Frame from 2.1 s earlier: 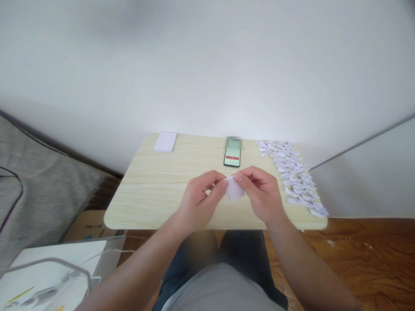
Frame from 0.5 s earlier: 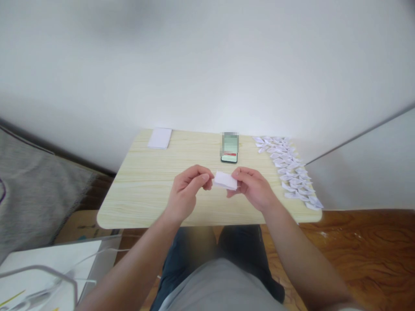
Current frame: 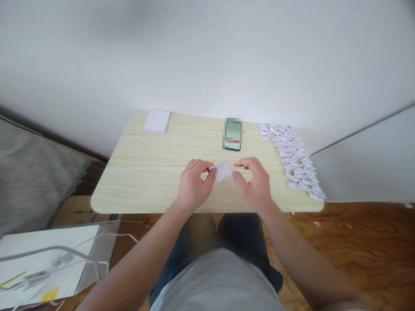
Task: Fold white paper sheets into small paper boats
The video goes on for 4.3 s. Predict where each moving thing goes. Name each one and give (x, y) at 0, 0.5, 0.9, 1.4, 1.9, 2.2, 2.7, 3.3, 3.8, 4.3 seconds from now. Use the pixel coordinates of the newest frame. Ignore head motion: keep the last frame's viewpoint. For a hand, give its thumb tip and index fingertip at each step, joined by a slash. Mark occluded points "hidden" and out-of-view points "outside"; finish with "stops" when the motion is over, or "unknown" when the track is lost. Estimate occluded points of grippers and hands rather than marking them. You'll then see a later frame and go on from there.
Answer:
small folded white paper: (221, 171) (219, 179) (219, 179) (218, 179) (218, 179) (218, 180) (218, 180) (219, 181) (218, 190) (219, 193)
left hand: (214, 170)/(215, 170) (212, 185)/(218, 184) (209, 191)/(218, 189) (210, 193)/(218, 190) (210, 194)/(219, 191) (209, 194)/(217, 190) (210, 194)/(220, 191) (210, 196)/(220, 192) (214, 210)/(221, 200) (213, 204)/(218, 204)
right hand: (235, 171)/(233, 166) (227, 189)/(222, 189) (225, 184)/(223, 184) (225, 183)/(226, 185) (225, 183)/(226, 185) (224, 183)/(225, 184) (224, 183)/(225, 183) (229, 184)/(230, 182) (224, 191)/(225, 188) (224, 197)/(222, 195)

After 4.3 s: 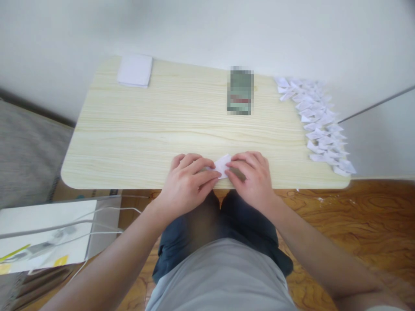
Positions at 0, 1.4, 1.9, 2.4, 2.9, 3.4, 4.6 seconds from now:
small folded white paper: (222, 166) (223, 164) (216, 167) (218, 178) (222, 185) (222, 184) (219, 183)
left hand: (214, 179)/(220, 178) (213, 170)/(218, 169) (220, 189)/(228, 182) (212, 182)/(218, 173) (216, 194)/(218, 187) (215, 191)/(219, 186) (208, 188)/(219, 184)
right hand: (228, 171)/(226, 168) (226, 173)/(226, 171) (227, 166)/(224, 165) (224, 168)/(223, 171) (228, 191)/(223, 185) (232, 189)/(226, 182) (229, 180)/(227, 177)

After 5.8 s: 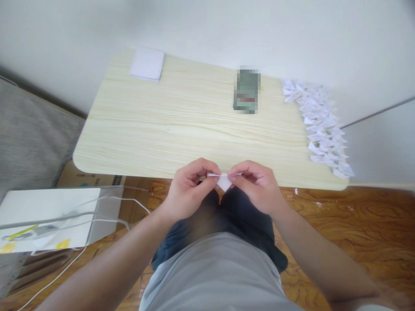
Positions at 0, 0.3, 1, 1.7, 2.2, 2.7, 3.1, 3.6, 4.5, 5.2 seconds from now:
small folded white paper: (224, 181) (224, 179) (227, 176) (229, 179) (228, 185) (242, 154) (294, 5) outside outside outside
left hand: (219, 178)/(220, 176) (217, 175)/(218, 175) (222, 179)/(220, 169) (228, 180)/(226, 179) (227, 178)/(228, 185) (236, 144)/(233, 156) outside/(281, 7) unknown
right hand: (230, 178)/(229, 176) (233, 178)/(228, 175) (231, 178)/(231, 175) (232, 176)/(233, 182) (231, 180)/(234, 186) (250, 146)/(248, 156) outside/(293, 39) outside outside outside

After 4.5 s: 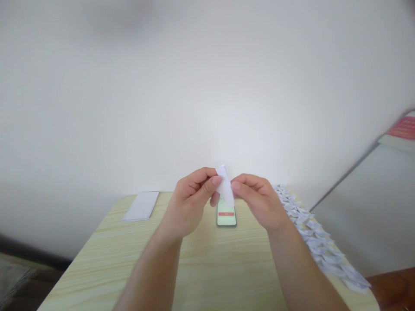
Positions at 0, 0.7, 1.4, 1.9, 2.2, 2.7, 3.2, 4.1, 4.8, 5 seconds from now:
small folded white paper: (224, 186) (227, 194) (232, 197) (234, 199) (233, 195) (239, 193) (238, 195) (228, 190) (233, 187) (230, 182)
left hand: (220, 178)/(225, 187) (223, 183)/(225, 175) (228, 184)/(228, 186) (232, 187)/(231, 187) (230, 183)/(228, 182) (234, 192)/(234, 185) (230, 191)/(235, 186) (226, 183)/(226, 187) (229, 189)/(227, 195) (226, 185)/(225, 189)
right hand: (232, 185)/(227, 194) (235, 194)/(228, 199) (237, 194)/(234, 197) (237, 196)/(235, 198) (234, 192)/(233, 194) (231, 189)/(229, 192) (228, 189)/(233, 201) (231, 186)/(228, 187) (232, 186)/(234, 191) (231, 188)/(233, 188)

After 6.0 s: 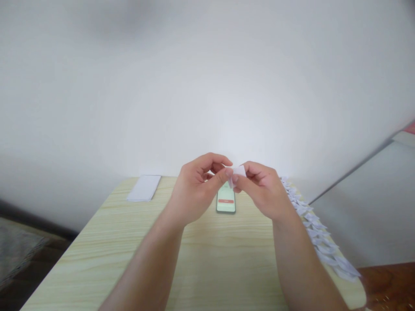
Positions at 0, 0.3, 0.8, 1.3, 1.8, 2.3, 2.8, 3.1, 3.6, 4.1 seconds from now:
small folded white paper: (236, 174) (239, 168) (241, 165) (233, 171) (233, 178) (235, 177) (234, 179) (234, 179) (232, 176) (231, 183)
left hand: (233, 170)/(231, 171) (233, 177)/(230, 183) (232, 177)/(234, 181) (226, 163)/(226, 174) (228, 173)/(227, 178) (232, 175)/(232, 176) (229, 179)/(232, 181) (228, 175)/(231, 176) (226, 171)/(226, 171) (226, 179)/(225, 185)
right hand: (231, 175)/(236, 185) (236, 168)/(240, 177) (237, 171)/(240, 172) (238, 177)/(228, 167) (235, 171)/(239, 169) (235, 174)/(237, 168) (233, 179)/(237, 178) (234, 178)/(237, 180) (236, 174)/(242, 182) (235, 179)/(241, 186)

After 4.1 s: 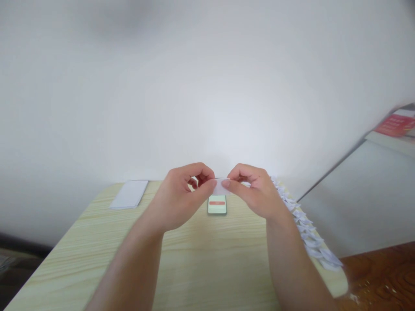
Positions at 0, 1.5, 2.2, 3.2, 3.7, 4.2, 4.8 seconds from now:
small folded white paper: (220, 186) (219, 180) (220, 179) (220, 176) (218, 181) (219, 181) (227, 175)
left hand: (215, 182)/(214, 188) (219, 187)/(220, 177) (214, 183)/(213, 177) (216, 179)/(207, 175) (217, 174)/(215, 178) (217, 173)/(218, 178) (218, 181)/(215, 188)
right hand: (223, 181)/(230, 188) (229, 176)/(225, 171) (230, 181)/(230, 175) (227, 177)/(228, 170) (220, 182)/(222, 184) (224, 179)/(222, 187) (224, 176)/(224, 179)

